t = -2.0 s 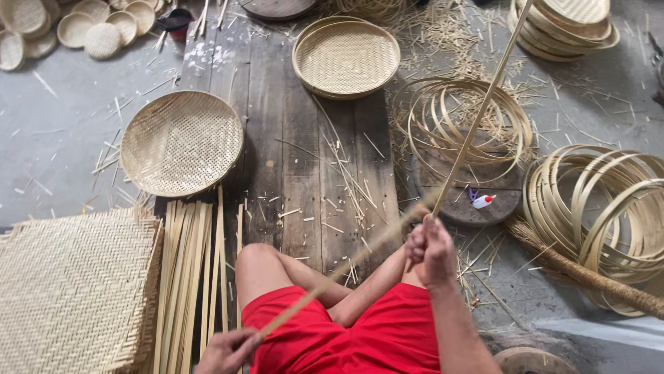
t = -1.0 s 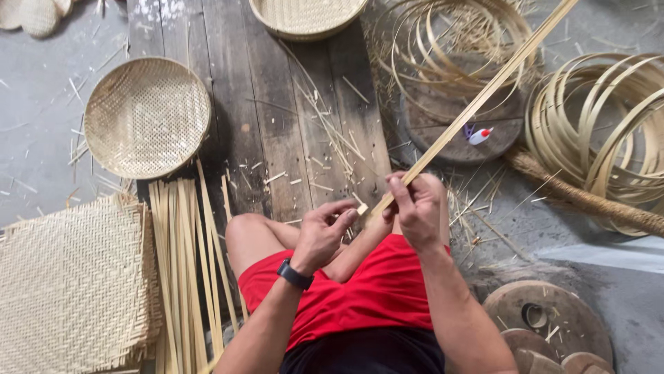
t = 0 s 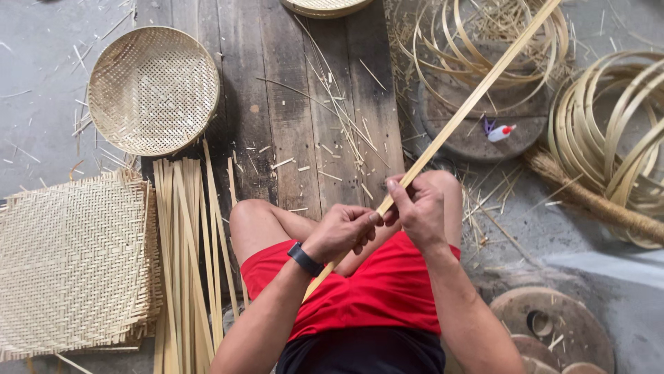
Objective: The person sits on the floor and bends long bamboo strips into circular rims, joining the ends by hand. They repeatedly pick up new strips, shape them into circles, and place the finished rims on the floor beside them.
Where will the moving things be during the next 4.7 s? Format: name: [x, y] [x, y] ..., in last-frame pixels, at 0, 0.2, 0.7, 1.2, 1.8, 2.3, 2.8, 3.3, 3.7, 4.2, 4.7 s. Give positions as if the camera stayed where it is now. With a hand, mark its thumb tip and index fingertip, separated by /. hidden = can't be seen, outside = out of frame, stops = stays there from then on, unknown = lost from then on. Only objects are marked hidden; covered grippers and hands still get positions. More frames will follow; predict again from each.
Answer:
long flat bamboo rim strip: [415, 171] [391, 152] [330, 115] [327, 119] [322, 175] [330, 186] [347, 206] [373, 185] [368, 218] [344, 199] [363, 187]
thin bamboo binding strip: hidden hidden [361, 121] [416, 147] [332, 257] [328, 260] [319, 206] [295, 189] [362, 201] [283, 201] [340, 229]
left hand: [375, 215]/[380, 227] [351, 201]/[357, 210] [283, 195]/[294, 197] [285, 190]/[297, 191] [298, 209]/[310, 204] [309, 214]/[320, 220] [325, 227]/[336, 223] [329, 224]/[332, 232] [330, 245]/[335, 251] [311, 228]/[317, 229] [319, 222]/[325, 237]
right hand: [391, 180]/[385, 182] [399, 153]/[386, 159] [360, 118]/[362, 118] [431, 157]/[441, 150] [322, 209]/[321, 206] [326, 214]/[327, 216] [316, 198]/[322, 189] [304, 203]/[309, 204] [345, 197]/[345, 208] [323, 233]/[322, 231] [362, 202]/[360, 216]

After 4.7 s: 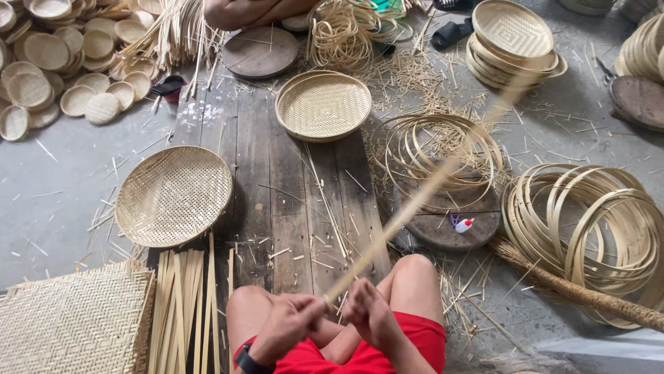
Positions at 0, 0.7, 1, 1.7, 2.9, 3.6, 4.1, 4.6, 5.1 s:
long flat bamboo rim strip: [358, 268] [380, 276] [358, 268] [361, 277] [326, 279] [350, 283] [241, 177] [250, 224] [344, 290]
thin bamboo binding strip: [341, 303] [285, 281] [337, 307] [279, 275] [319, 309] [275, 325] hidden hidden hidden
left hand: [322, 300]/[326, 315] [340, 310]/[345, 315] [331, 304]/[336, 311] [320, 302]/[325, 298] [307, 313]/[308, 312] [307, 303]/[303, 297] [189, 233]/[185, 227] [185, 241]/[191, 239] [292, 293]/[304, 291]
right hand: [358, 279]/[358, 292] [328, 308]/[330, 306] [347, 280]/[345, 291] [318, 329]/[322, 323] [326, 302]/[326, 309] [313, 331]/[314, 326] [317, 304]/[306, 306] [269, 325]/[270, 309] [280, 298]/[288, 303]

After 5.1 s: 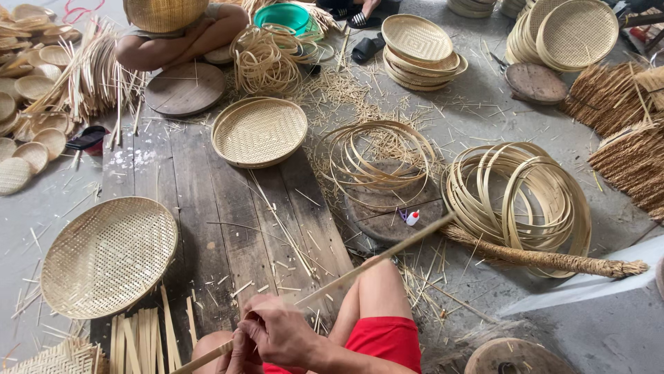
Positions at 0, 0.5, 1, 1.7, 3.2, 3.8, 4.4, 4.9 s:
long flat bamboo rim strip: [306, 301] [263, 308] [275, 268] [287, 263] [299, 295] [280, 314] [281, 325] [303, 319]
thin bamboo binding strip: hidden hidden [251, 268] [226, 274] [296, 293] hidden hidden hidden
left hand: [255, 318]/[268, 314] [256, 308]/[251, 296] [266, 294]/[271, 288] [275, 276]/[275, 292] [293, 305]/[281, 300] [284, 317]/[278, 320] [267, 333]/[266, 329] outside
right hand: [240, 326]/[250, 329] [257, 293]/[261, 291] [290, 282]/[288, 282] [283, 292]/[282, 292] [289, 274]/[290, 277] [412, 207]/[401, 202] [496, 195]/[490, 181] unknown

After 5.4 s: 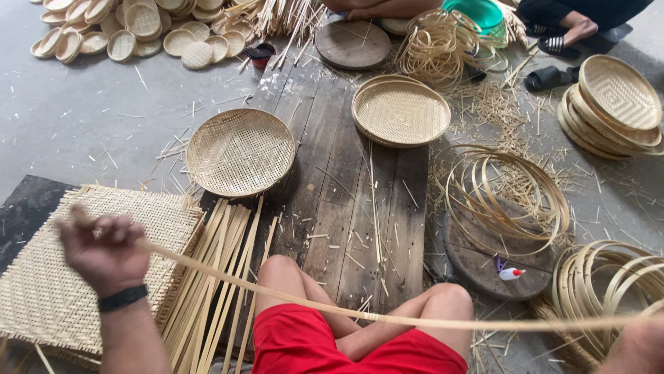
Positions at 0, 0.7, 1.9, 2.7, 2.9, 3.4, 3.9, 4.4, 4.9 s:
long flat bamboo rim strip: [365, 316] [352, 293] [361, 297] [391, 315] [399, 310] [391, 245] [354, 166] [324, 177] [347, 208]
thin bamboo binding strip: hidden [431, 315] [425, 313] [446, 305] [487, 286] [558, 311] [535, 315] [519, 317] [508, 319]
left hand: [54, 209]/[83, 210] [365, 252]/[361, 262] [385, 284]/[390, 294] [374, 306]/[368, 321] [375, 307]/[375, 325] [303, 242]/[318, 253] [264, 215]/[275, 212] [227, 237]/[240, 240] [300, 251]/[315, 256]
right hand: outside [431, 284]/[403, 273] [431, 295]/[398, 281] [416, 314]/[422, 284] [429, 316]/[438, 297] [470, 284]/[507, 259] [376, 284]/[355, 289] [537, 314]/[530, 320] [513, 342]/[501, 337]

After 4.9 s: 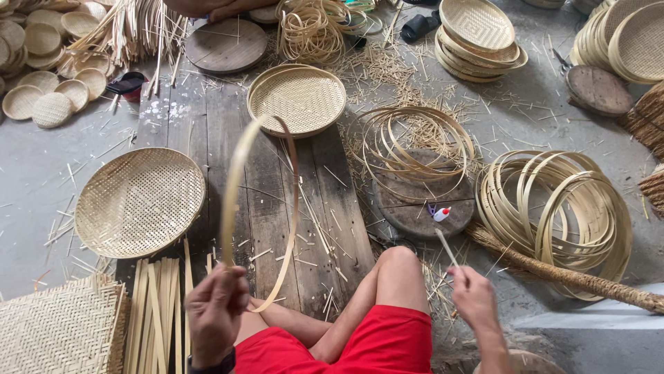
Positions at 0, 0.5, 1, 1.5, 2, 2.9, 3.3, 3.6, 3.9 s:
long flat bamboo rim strip: [259, 213] [300, 217] [305, 206] [304, 210] [331, 227] [304, 256] [354, 285] [300, 245] [308, 253]
thin bamboo binding strip: [447, 249] [318, 268] [314, 261] [316, 258] [326, 267] [313, 287] [305, 303] [297, 291] hidden
left hand: [224, 277]/[244, 275] [284, 276]/[294, 275] [293, 266]/[304, 263] [292, 265]/[303, 264] [309, 280]/[314, 285] [303, 287]/[306, 293] [335, 325]/[332, 328] [291, 291]/[296, 280] [317, 298]/[317, 295]
right hand: [457, 268]/[448, 268] [339, 280]/[335, 272] [336, 269]/[338, 264] [342, 267]/[342, 265] [329, 264]/[325, 262] [322, 317]/[329, 318] [319, 271]/[317, 281] [301, 301]/[297, 296] [305, 294]/[307, 287]

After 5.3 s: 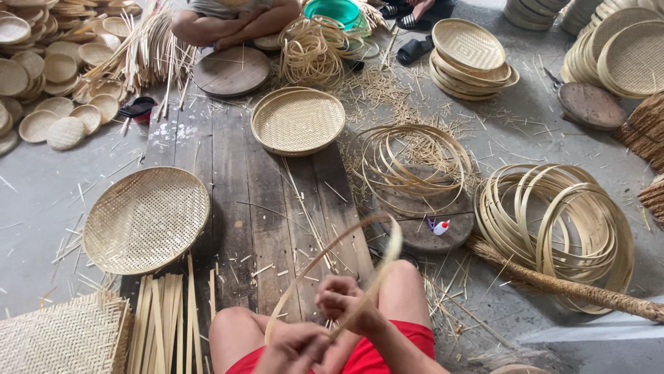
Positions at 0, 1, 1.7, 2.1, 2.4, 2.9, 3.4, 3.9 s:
long flat bamboo rim strip: [334, 280] [352, 283] [302, 252] [284, 262] [260, 248] [348, 342] [347, 337] [343, 336]
thin bamboo binding strip: [330, 320] [331, 329] [287, 311] [251, 319] hidden hidden hidden hidden
left hand: [326, 341]/[331, 348] [334, 346]/[338, 345] [285, 314]/[282, 292] [251, 325]/[241, 317] [240, 339]/[231, 338] [295, 315]/[297, 312] [295, 303]/[292, 305] [293, 303]/[293, 306]
right hand: [324, 300]/[320, 304] [320, 305]/[320, 314] [304, 333]/[304, 333] [252, 314]/[240, 318] [227, 327]/[224, 332] [285, 302]/[284, 302] [287, 292]/[289, 288] [295, 307]/[293, 304]

